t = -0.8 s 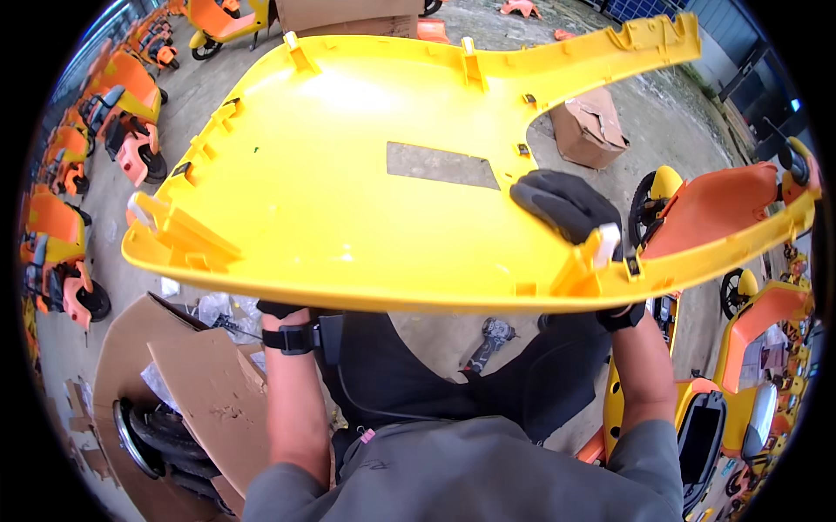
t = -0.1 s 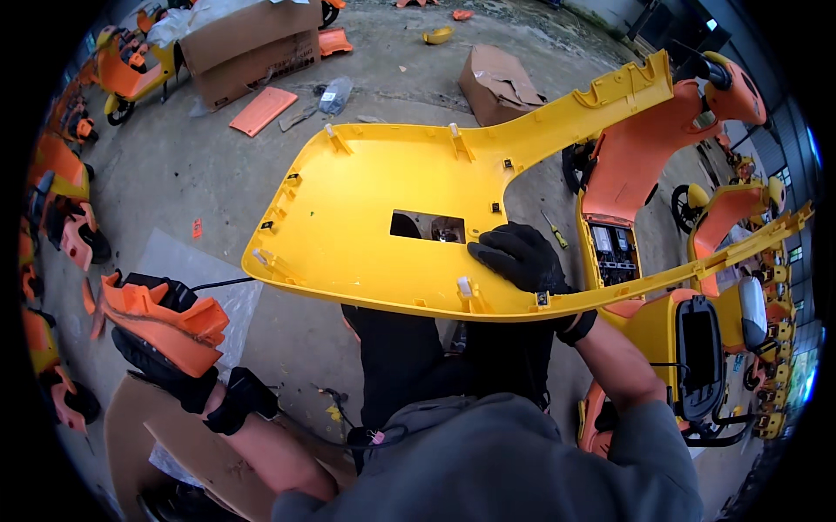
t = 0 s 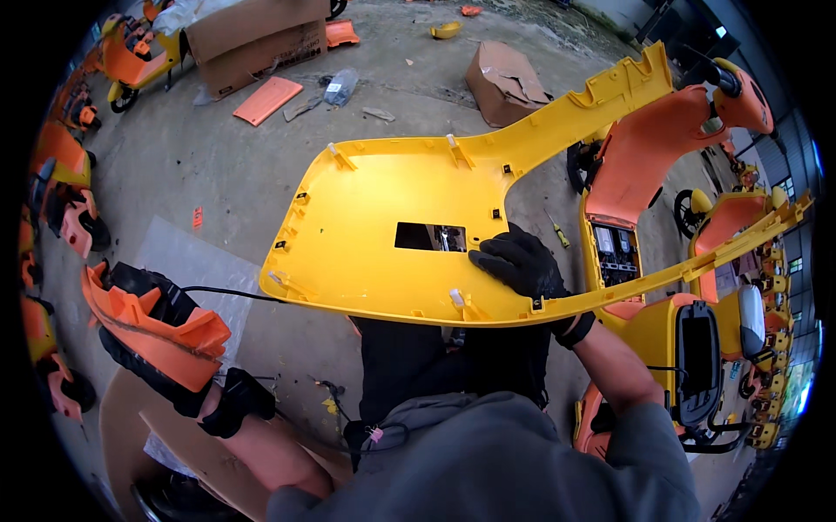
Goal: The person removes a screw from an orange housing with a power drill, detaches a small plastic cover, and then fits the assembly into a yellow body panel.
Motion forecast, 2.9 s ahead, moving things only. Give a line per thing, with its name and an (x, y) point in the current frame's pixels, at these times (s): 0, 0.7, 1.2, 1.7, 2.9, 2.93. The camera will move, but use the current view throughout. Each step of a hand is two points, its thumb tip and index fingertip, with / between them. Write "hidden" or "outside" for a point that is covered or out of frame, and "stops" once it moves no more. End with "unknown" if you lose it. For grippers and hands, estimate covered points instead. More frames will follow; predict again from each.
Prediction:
yellow body panel: (398, 215) (359, 240) (389, 250) (423, 217) stops
orange headlight housing assembly: (154, 324) (459, 245) (490, 252) (496, 234) (506, 208) (506, 208)
left hand: (111, 318)/(116, 286) (415, 189)/(447, 188) (468, 215)/(485, 217) (483, 214)/(494, 206) (532, 235)/(519, 217) (529, 233)/(517, 216)
right hand: (495, 276)/(477, 254) (501, 288)/(487, 268) (544, 289)/(548, 264) (580, 303)/(590, 254) (516, 274)/(549, 206) (516, 276)/(548, 207)

